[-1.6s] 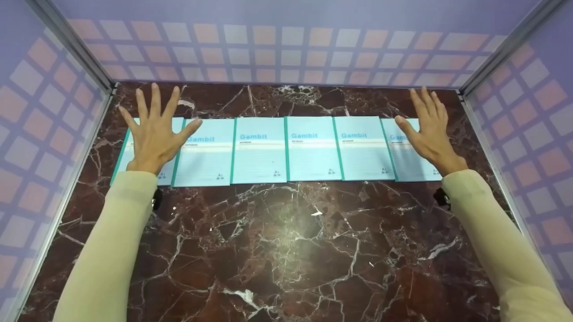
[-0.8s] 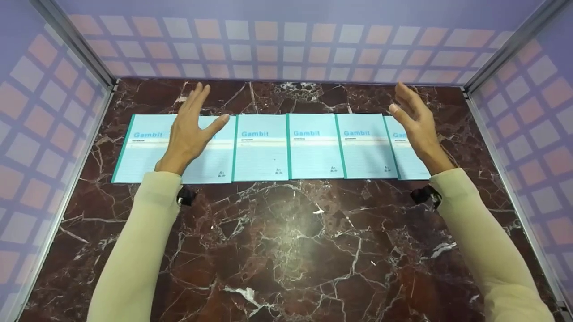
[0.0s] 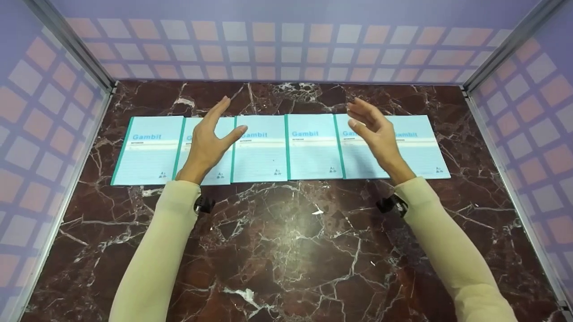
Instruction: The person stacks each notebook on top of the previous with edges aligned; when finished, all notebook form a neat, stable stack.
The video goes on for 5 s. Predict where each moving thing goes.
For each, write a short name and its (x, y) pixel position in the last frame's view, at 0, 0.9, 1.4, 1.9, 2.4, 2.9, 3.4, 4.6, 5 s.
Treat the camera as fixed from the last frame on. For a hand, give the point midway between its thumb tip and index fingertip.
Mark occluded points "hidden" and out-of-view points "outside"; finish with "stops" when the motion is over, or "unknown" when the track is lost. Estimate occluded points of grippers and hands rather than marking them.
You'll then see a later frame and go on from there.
light blue Gambit notebook: (260, 148) (260, 148) (260, 148) (260, 148) (260, 148) (260, 148) (260, 152) (260, 161) (260, 160)
left hand: (235, 109) (231, 125) (236, 141) (241, 154) (241, 156) (240, 156) (240, 160) (234, 169) (228, 180)
right hand: (349, 108) (297, 132) (284, 147) (279, 156) (278, 159) (278, 161) (278, 165) (282, 172) (285, 180)

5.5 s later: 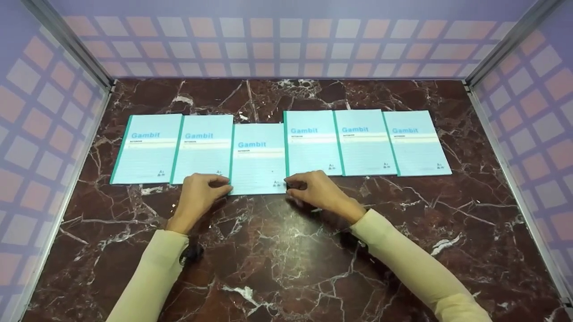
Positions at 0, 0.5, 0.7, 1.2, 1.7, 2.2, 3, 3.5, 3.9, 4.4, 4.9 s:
light blue Gambit notebook: (258, 158) (258, 158) (258, 159) (258, 158) (257, 158) (258, 155) (266, 146) (281, 139) (294, 139) (307, 141) (311, 141)
left hand: (228, 181) (227, 179) (226, 181) (224, 180) (226, 175) (224, 171) (238, 168) (254, 163) (267, 160) (280, 162) (285, 163)
right hand: (283, 183) (283, 184) (284, 183) (284, 183) (286, 182) (286, 171) (294, 160) (309, 156) (321, 155) (332, 157) (335, 161)

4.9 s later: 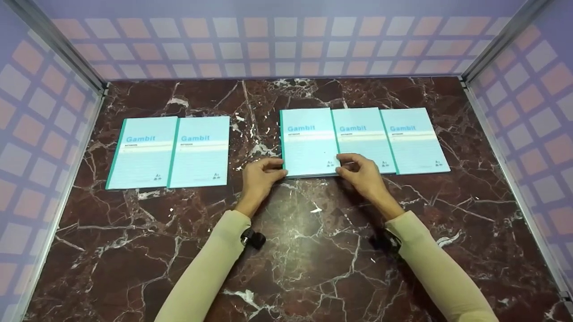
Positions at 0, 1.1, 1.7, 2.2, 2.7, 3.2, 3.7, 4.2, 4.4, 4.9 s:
light blue Gambit notebook: (309, 141) (310, 142) (308, 142) (307, 143) (304, 144) (298, 147) (300, 146) (299, 147) (296, 146) (293, 145)
left hand: (283, 164) (286, 163) (283, 162) (282, 162) (280, 161) (272, 165) (276, 169) (276, 172) (271, 170) (265, 170)
right hand: (333, 160) (334, 164) (333, 165) (332, 166) (330, 168) (324, 170) (325, 169) (324, 169) (321, 169) (316, 169)

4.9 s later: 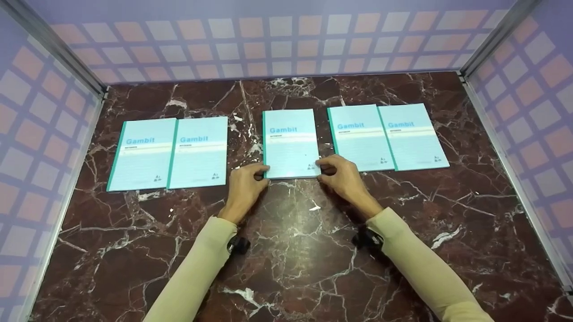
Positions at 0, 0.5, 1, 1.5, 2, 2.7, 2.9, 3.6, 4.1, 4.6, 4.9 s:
left hand: (264, 169) (264, 169) (266, 169) (260, 165) (225, 161) (180, 163) (179, 167) (182, 174) (179, 174) (177, 169) (179, 166)
right hand: (315, 167) (314, 167) (314, 166) (312, 155) (284, 160) (247, 161) (236, 164) (227, 163) (228, 163) (232, 163) (233, 162)

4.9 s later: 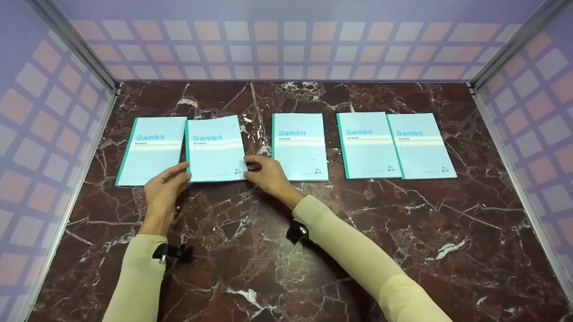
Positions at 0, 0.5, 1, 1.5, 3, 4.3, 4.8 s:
light blue Gambit notebook: (216, 148) (217, 147) (223, 145) (244, 138) (296, 144) stops
left hand: (188, 164) (187, 163) (193, 163) (214, 160) (270, 163) (272, 170) (271, 170)
right hand: (241, 163) (243, 161) (250, 154) (271, 151) (319, 161) (322, 168) (322, 170)

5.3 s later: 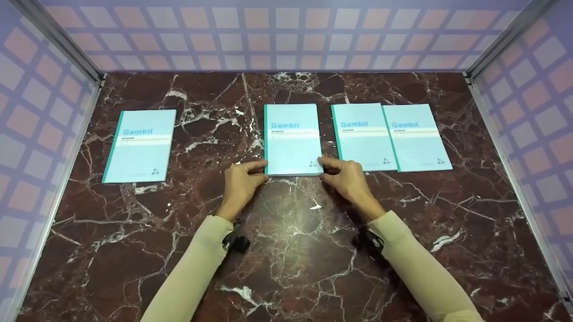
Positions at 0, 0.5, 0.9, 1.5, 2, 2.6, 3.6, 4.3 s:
left hand: (265, 166) (265, 166) (266, 167) (265, 160) (287, 148) (318, 150) (343, 160) (343, 156)
right hand: (317, 164) (317, 164) (318, 164) (321, 158) (337, 147) (362, 143) (383, 150) (384, 153)

